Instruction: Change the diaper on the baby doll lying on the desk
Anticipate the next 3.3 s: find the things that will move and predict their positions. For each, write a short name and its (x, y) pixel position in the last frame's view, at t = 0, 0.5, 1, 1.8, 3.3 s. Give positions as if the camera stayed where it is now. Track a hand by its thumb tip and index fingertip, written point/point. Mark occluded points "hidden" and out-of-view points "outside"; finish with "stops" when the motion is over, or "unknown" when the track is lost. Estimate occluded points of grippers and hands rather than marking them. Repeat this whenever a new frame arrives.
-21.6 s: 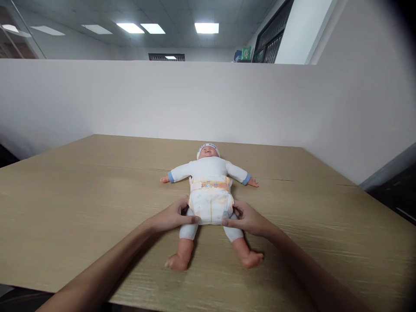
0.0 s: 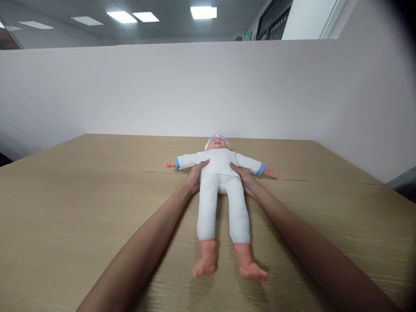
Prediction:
left hand: (211, 160)/(216, 160) (209, 161)/(214, 160) (210, 179)/(212, 172) (211, 182)/(211, 173) unknown
right hand: (228, 163)/(225, 162) (231, 166)/(228, 164) (233, 189)/(233, 175) (230, 186)/(232, 171) outside

